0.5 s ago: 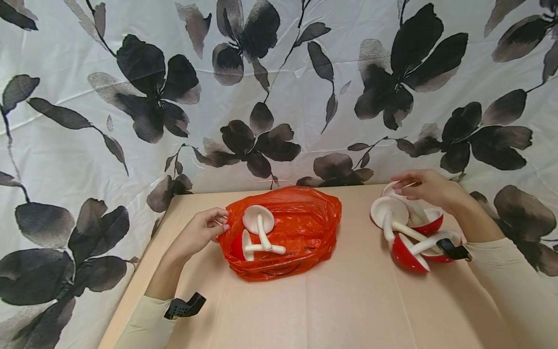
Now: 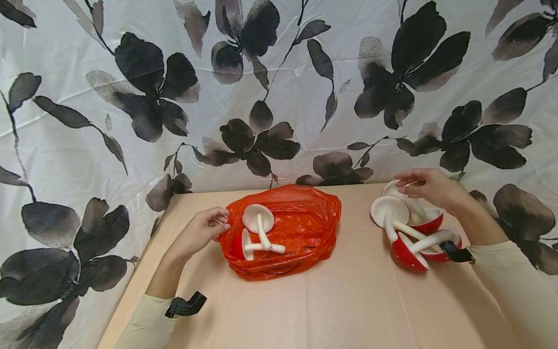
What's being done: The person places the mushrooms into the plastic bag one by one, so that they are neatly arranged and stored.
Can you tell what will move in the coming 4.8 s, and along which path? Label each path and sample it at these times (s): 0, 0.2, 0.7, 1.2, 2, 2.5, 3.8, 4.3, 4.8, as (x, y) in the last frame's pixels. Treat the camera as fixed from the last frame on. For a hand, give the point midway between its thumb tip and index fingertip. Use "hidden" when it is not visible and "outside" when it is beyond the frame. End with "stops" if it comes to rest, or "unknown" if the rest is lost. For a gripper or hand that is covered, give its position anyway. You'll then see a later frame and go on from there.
red-capped toy mushroom with white stem: (388, 214) (388, 214) (388, 214) (385, 215) (384, 216) (378, 210) (362, 200) (352, 196) (346, 192)
right hand: (396, 185) (391, 190) (388, 201) (387, 218) (385, 223) (380, 217) (368, 212) (360, 209) (352, 204)

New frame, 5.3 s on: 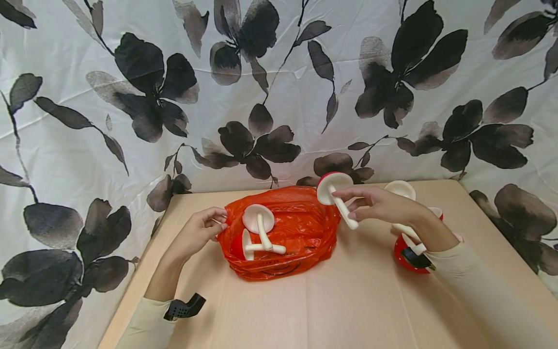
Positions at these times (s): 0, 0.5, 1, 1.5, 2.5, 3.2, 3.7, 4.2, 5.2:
red-capped toy mushroom with white stem: (337, 194) (325, 195) (312, 197) (301, 204) (290, 208) (286, 210) (284, 207) (285, 209) (286, 215)
right hand: (341, 206) (328, 209) (314, 212) (302, 216) (288, 220) (282, 222) (280, 220) (285, 224) (315, 220)

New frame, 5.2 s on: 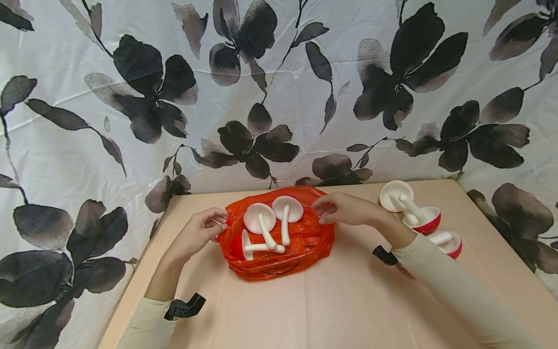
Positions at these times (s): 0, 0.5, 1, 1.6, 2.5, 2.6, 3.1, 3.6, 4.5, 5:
right hand: (315, 216) (333, 209) (351, 203) (374, 198) (399, 191) (400, 191) (408, 190) (411, 192) (429, 209) (433, 211)

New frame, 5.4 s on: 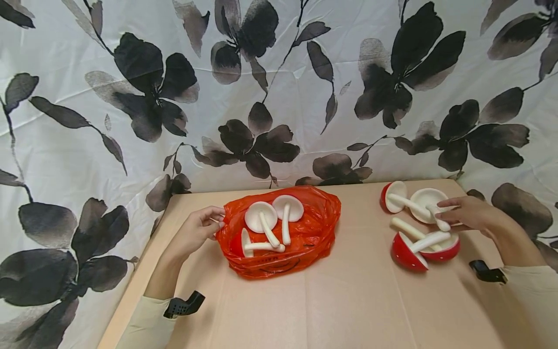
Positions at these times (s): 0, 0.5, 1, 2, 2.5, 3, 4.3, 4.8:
red-capped toy mushroom with white stem: (432, 208) (433, 199) (429, 189) (408, 173) (386, 173) (362, 175) (311, 182) (299, 189)
right hand: (439, 212) (443, 211) (438, 202) (413, 188) (393, 189) (371, 190) (321, 196) (310, 203)

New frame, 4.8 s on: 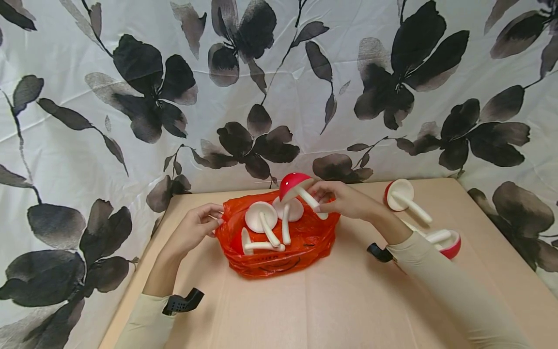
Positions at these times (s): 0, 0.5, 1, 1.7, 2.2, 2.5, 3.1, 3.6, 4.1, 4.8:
red-capped toy mushroom with white stem: (299, 191) (294, 196) (283, 201) (268, 213) (262, 224) (260, 229) stops
right hand: (310, 204) (304, 208) (296, 214) (281, 223) (277, 229) (275, 232) (280, 227) (292, 222) (308, 216) (331, 203)

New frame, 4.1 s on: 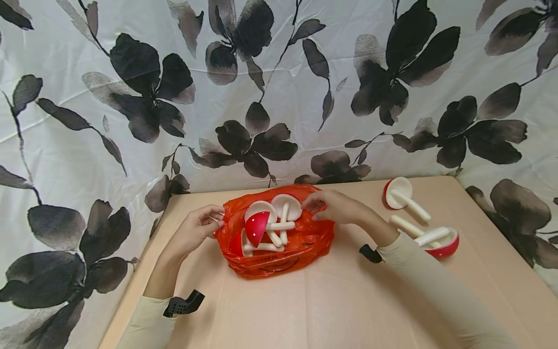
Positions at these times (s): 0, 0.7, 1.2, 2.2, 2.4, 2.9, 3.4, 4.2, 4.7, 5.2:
red-capped toy mushroom with white stem: (401, 196) (401, 196) (401, 196) (401, 196) (401, 196) (401, 196) (399, 194) (396, 191) (394, 184) (384, 170)
right hand: (306, 215) (330, 201) (347, 191) (377, 188) (382, 187) (395, 193) (400, 200) (397, 201) (393, 192) (384, 180)

